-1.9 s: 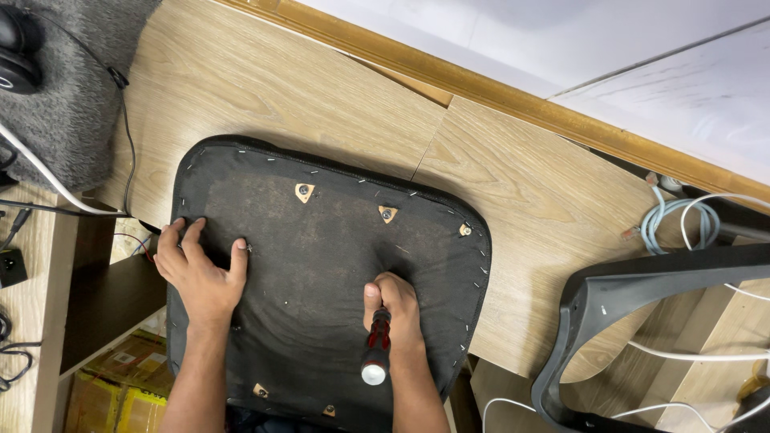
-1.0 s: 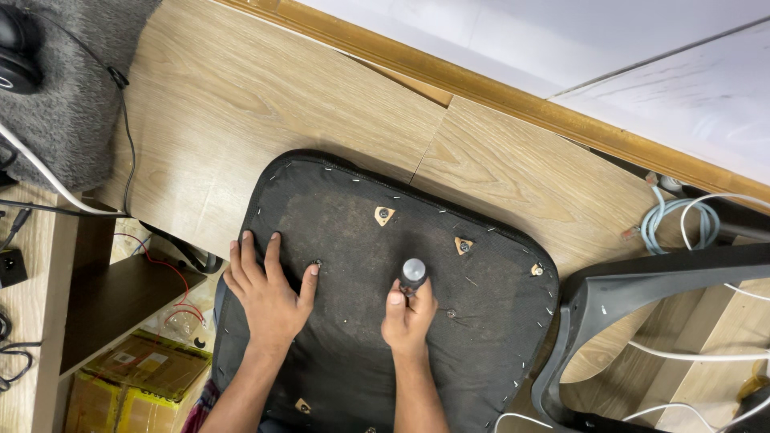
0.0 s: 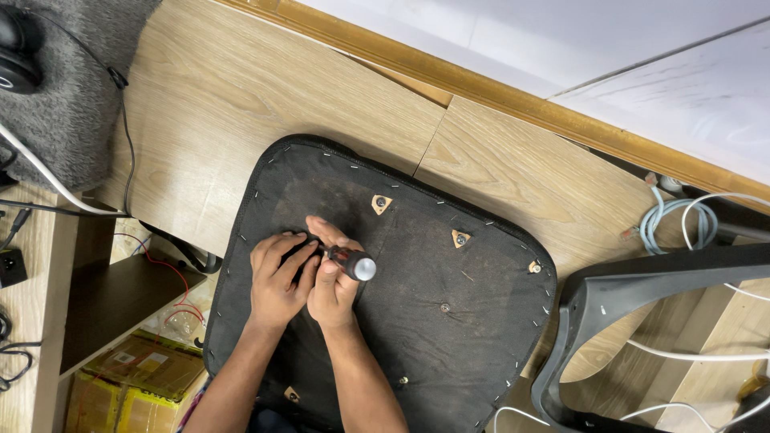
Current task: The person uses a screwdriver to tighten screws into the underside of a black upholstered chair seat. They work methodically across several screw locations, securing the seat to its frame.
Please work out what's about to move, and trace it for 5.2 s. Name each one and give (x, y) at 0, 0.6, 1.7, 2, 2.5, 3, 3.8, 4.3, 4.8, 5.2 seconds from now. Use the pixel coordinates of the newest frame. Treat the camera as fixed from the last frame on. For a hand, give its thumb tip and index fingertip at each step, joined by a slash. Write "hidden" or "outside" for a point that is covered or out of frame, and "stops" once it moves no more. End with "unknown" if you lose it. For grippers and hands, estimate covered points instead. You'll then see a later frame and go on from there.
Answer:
red and black screwdriver: (349, 262) (328, 268) (288, 267) (280, 272) (282, 278) (281, 275) (277, 300) (285, 291) (289, 293) (289, 264)
left hand: (318, 258)/(314, 244) (313, 254)/(305, 243) (318, 260)/(298, 248) (314, 256)/(299, 249) (314, 258)/(305, 253) (316, 266)/(296, 249) (313, 264)/(303, 254) (309, 267)/(300, 266) (319, 265)/(309, 255) (314, 256)/(298, 247)
right hand: (330, 263)/(333, 231) (307, 251)/(295, 238) (309, 255)/(299, 242) (306, 253)/(302, 245) (306, 256)/(299, 248) (273, 282)/(283, 252) (237, 307)/(257, 299) (254, 282)/(256, 284) (260, 296)/(275, 269) (289, 268)/(288, 241)

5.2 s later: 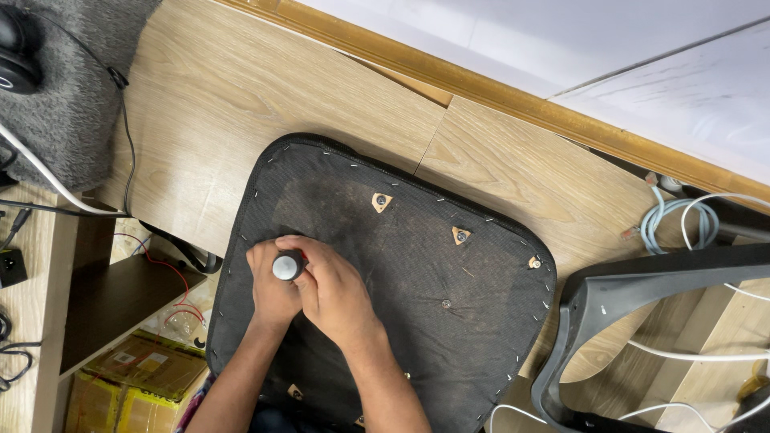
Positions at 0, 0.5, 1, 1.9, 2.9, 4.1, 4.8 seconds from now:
red and black screwdriver: (290, 263) (284, 255) (284, 267) (289, 258) (277, 277) (283, 278) (296, 269)
right hand: (291, 268)/(289, 241) (295, 261)/(299, 241) (294, 269)/(288, 243) (310, 249)/(307, 242) (304, 254)/(301, 247) (307, 253)/(301, 247) (313, 257)/(301, 244)

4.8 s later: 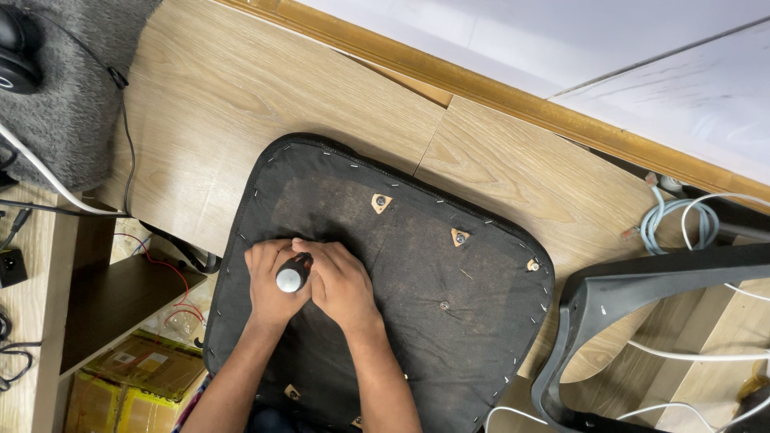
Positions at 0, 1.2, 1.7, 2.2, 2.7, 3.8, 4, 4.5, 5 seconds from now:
red and black screwdriver: (296, 269) (278, 277) (268, 279) (279, 271) (313, 262) (299, 277) (300, 273) (311, 271) (321, 272)

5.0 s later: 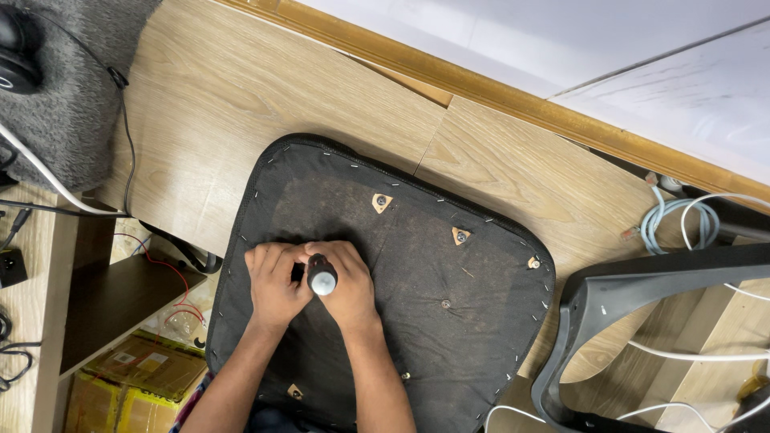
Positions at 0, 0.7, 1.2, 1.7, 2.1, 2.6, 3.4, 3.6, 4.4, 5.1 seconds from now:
black upholstered chair seat: (378, 293) (378, 293) (378, 293) (357, 297) (307, 304) stops
red and black screwdriver: (320, 272) (338, 282) (520, 269) (476, 208) (371, 194) (410, 245) (349, 230) (323, 216) (376, 201) (326, 235)
left hand: (316, 259)/(309, 252) (313, 256)/(310, 248) (316, 253)/(313, 246) (293, 260)/(291, 251) (309, 266)/(301, 235) (357, 258)/(344, 215) stops
right hand: (308, 254)/(310, 248) (321, 254)/(325, 251) (465, 257)/(464, 252) (438, 238)/(429, 240) (366, 226)/(351, 232) (369, 225)/(365, 221) (345, 217)/(347, 207) stops

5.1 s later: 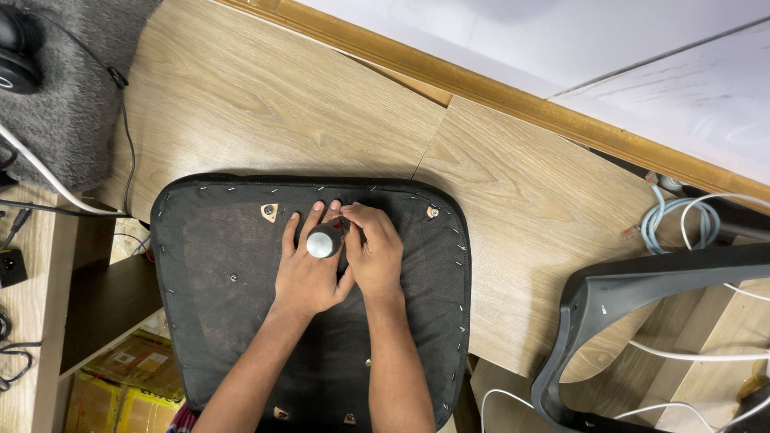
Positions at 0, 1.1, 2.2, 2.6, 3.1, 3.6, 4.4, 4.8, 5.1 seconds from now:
red and black screwdriver: (328, 237) (373, 239) (334, 232) (355, 239) (357, 227) (327, 261) (344, 233) (351, 242) (359, 234)

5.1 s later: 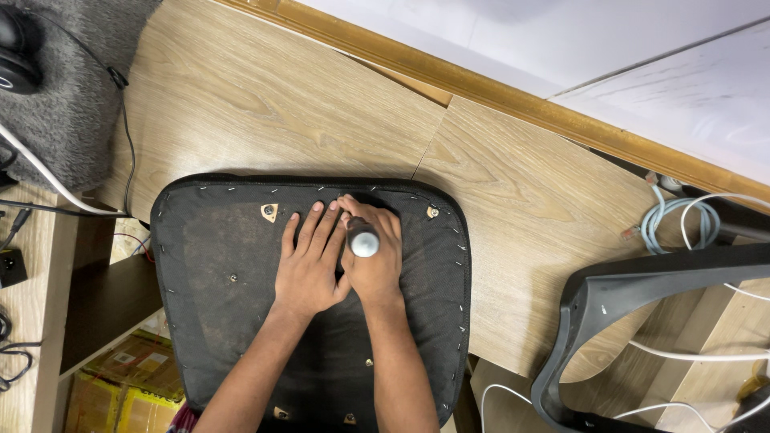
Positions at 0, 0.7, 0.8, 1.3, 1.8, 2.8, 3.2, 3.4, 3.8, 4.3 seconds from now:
red and black screwdriver: (360, 235) (326, 249) (313, 239) (365, 248) (364, 236) (368, 274) (383, 257) (415, 255) (437, 217) (401, 237)
left hand: (358, 260)/(342, 217) (358, 263)/(345, 221) (358, 262)/(345, 223) (357, 260)/(342, 218) (356, 259)/(343, 219) outside/(33, 369) (326, 289)/(319, 246) (356, 272)/(348, 228) (364, 256)/(354, 214) (361, 246)/(352, 206)
right hand: (345, 218)/(346, 204) (345, 216)/(340, 206) (346, 216)/(340, 207) (349, 217)/(347, 209) (348, 217)/(344, 215) (343, 220)/(347, 212) (349, 216)/(353, 211) (366, 225)/(361, 224) (381, 240)/(385, 238) (364, 229)/(381, 197)

